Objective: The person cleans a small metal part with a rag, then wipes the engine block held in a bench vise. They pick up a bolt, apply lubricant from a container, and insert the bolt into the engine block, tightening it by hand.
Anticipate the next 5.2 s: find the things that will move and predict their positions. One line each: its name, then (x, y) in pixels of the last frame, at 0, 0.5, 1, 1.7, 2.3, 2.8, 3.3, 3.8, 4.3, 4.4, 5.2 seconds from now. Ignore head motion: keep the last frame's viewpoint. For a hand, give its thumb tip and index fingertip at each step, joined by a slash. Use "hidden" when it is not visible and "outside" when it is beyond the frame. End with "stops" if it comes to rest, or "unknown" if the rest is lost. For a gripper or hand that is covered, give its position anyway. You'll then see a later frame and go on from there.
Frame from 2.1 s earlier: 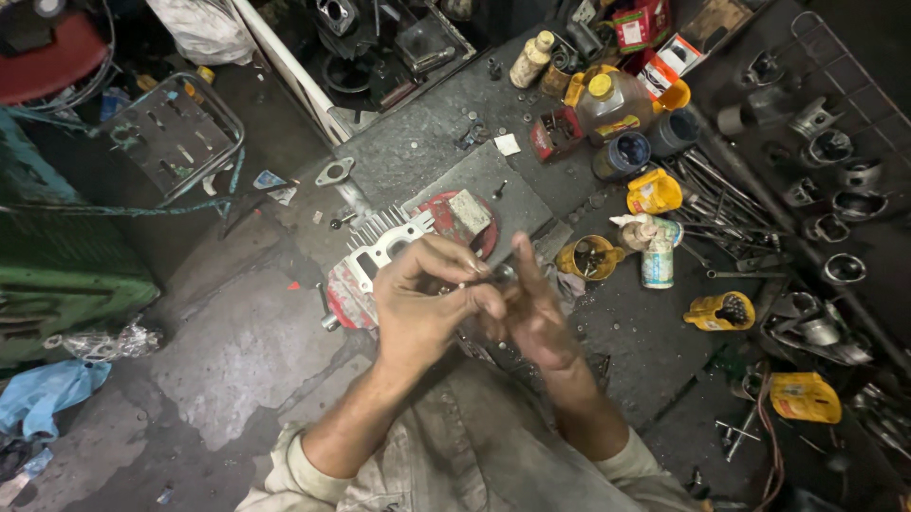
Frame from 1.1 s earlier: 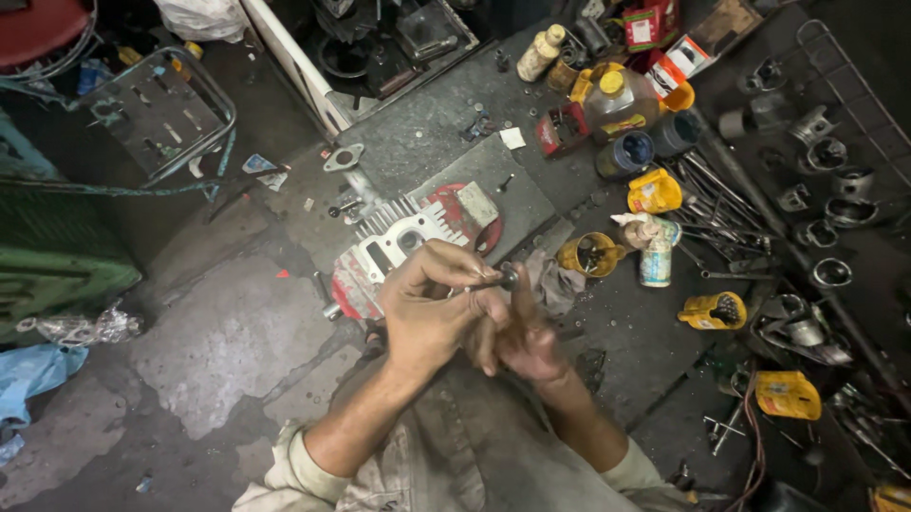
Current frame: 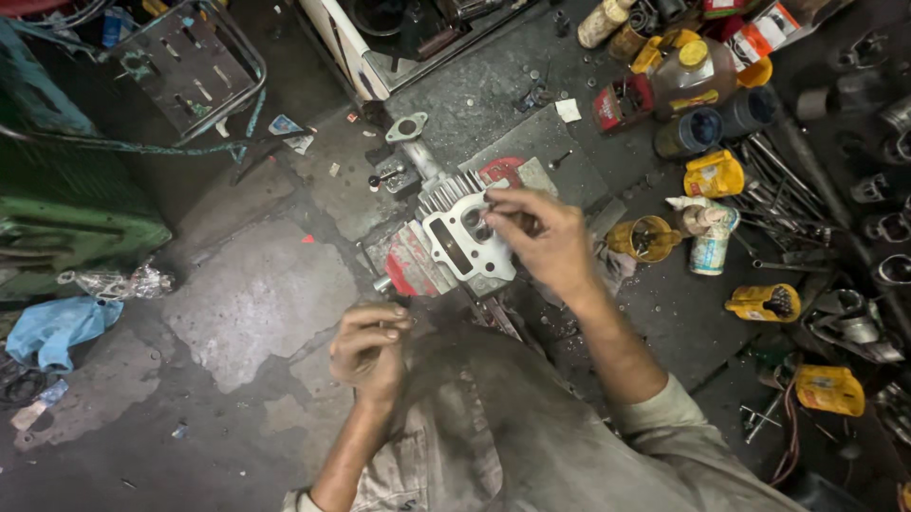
small metal engine valve: (487, 218) (476, 224) (476, 235) stops
thin metal rod: hidden hidden hidden (575, 346) hidden hidden hidden (449, 332) hidden hidden hidden
left hand: (405, 316)/(392, 332) (405, 313)/(393, 321) (383, 314)/(366, 319) (531, 361)/(545, 327) (478, 313)/(484, 291) (476, 319)/(476, 229) (467, 323)/(464, 234) (457, 320)/(468, 233) (457, 314)/(473, 236) (453, 310)/(473, 229) (447, 314)/(468, 225)
right hand: (494, 217)/(501, 187) (511, 240)/(478, 222) (562, 355)/(549, 329) (605, 350)/(632, 333) (547, 319)/(539, 289) (491, 302)/(484, 291) (471, 297)/(461, 276) (465, 292)/(455, 278) (472, 295)/(464, 278) (470, 293)/(461, 278) (476, 301)/(465, 292)

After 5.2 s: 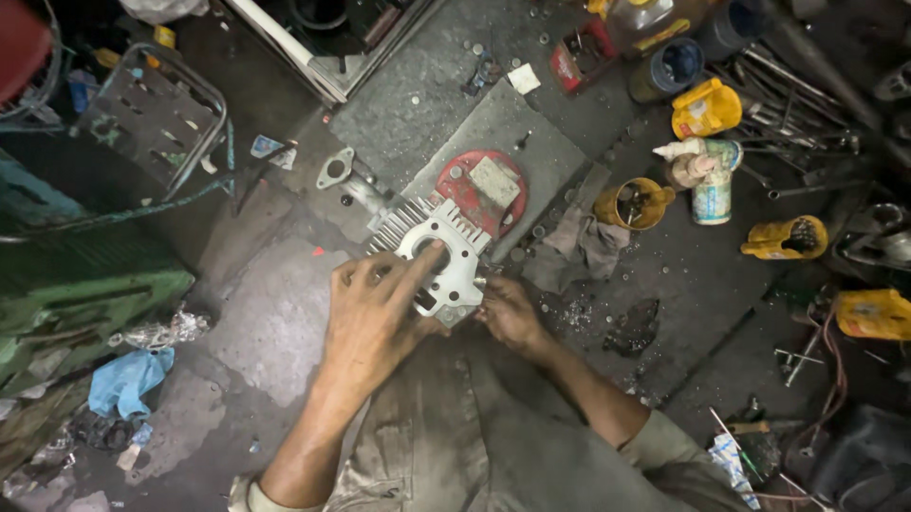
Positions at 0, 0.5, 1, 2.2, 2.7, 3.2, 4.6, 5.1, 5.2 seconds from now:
left hand: (440, 331)/(437, 243) (442, 332)/(442, 246) (445, 334)/(437, 247) (447, 313)/(453, 277) (450, 356)/(446, 323) (383, 394)/(393, 379) (396, 166)/(399, 179) (381, 133)/(420, 155) (379, 132)/(421, 154)
right hand: (481, 292)/(470, 285) (482, 292)/(467, 289) (479, 291)/(466, 284) (507, 296)/(526, 273) (502, 348)/(508, 320) (508, 341)/(509, 305) (606, 361)/(647, 345) unknown

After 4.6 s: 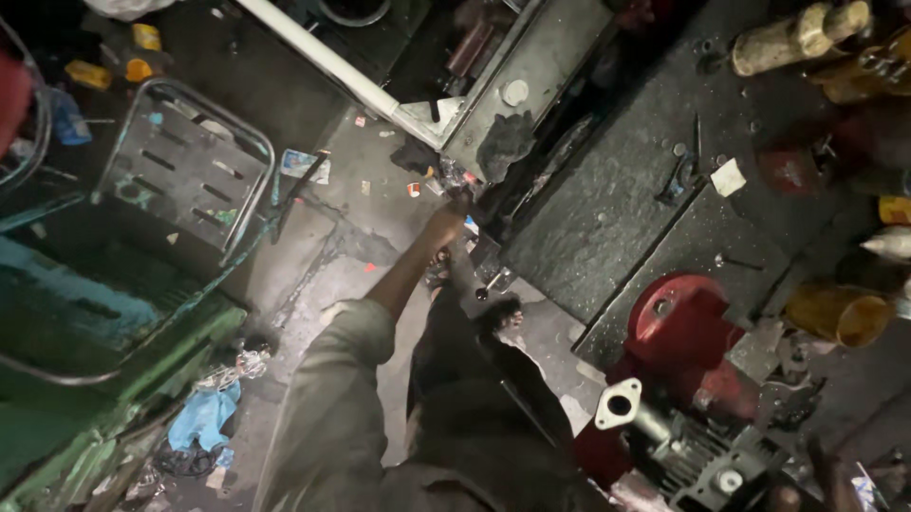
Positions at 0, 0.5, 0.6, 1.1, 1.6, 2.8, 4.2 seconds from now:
left hand: (476, 199)/(472, 206) (458, 165)/(496, 179) (456, 164)/(499, 179) (435, 178)/(483, 174) (395, 221)/(470, 193) (718, 430)/(669, 381) (583, 342)/(609, 338)

